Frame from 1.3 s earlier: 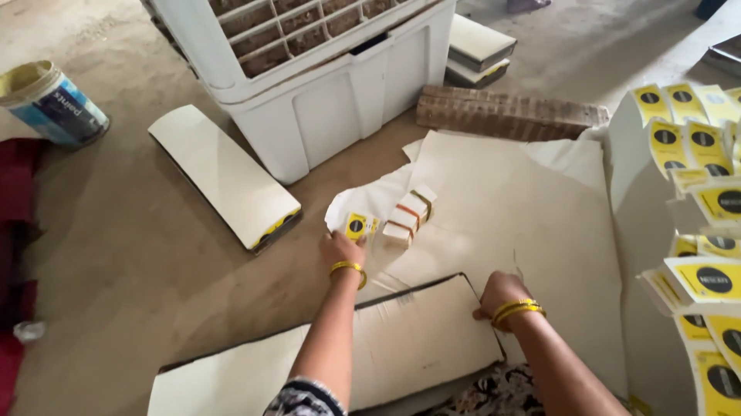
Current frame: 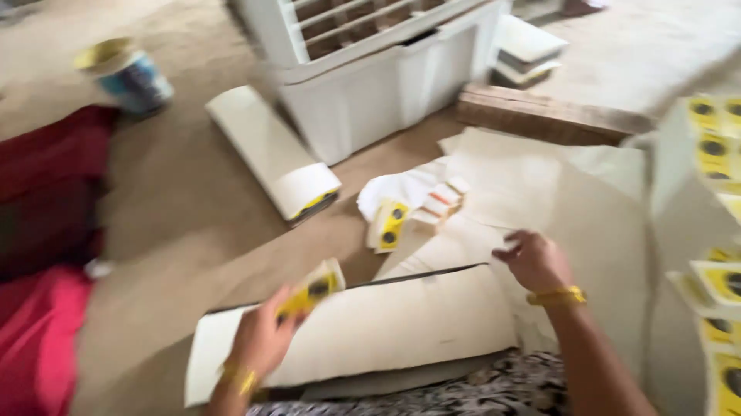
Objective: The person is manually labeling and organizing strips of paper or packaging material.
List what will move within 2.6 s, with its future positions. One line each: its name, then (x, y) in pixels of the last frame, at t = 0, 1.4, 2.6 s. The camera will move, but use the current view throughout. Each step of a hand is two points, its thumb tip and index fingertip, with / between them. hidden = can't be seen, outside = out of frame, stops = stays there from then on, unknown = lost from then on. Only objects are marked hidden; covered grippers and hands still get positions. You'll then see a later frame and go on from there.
small bunch of yellow printed labels: (310, 291) outside (526, 307)
left hand: (302, 316)/(294, 292) outside (520, 297)/(483, 241)
right hand: (490, 257)/(502, 247) outside (529, 295)/(536, 291)

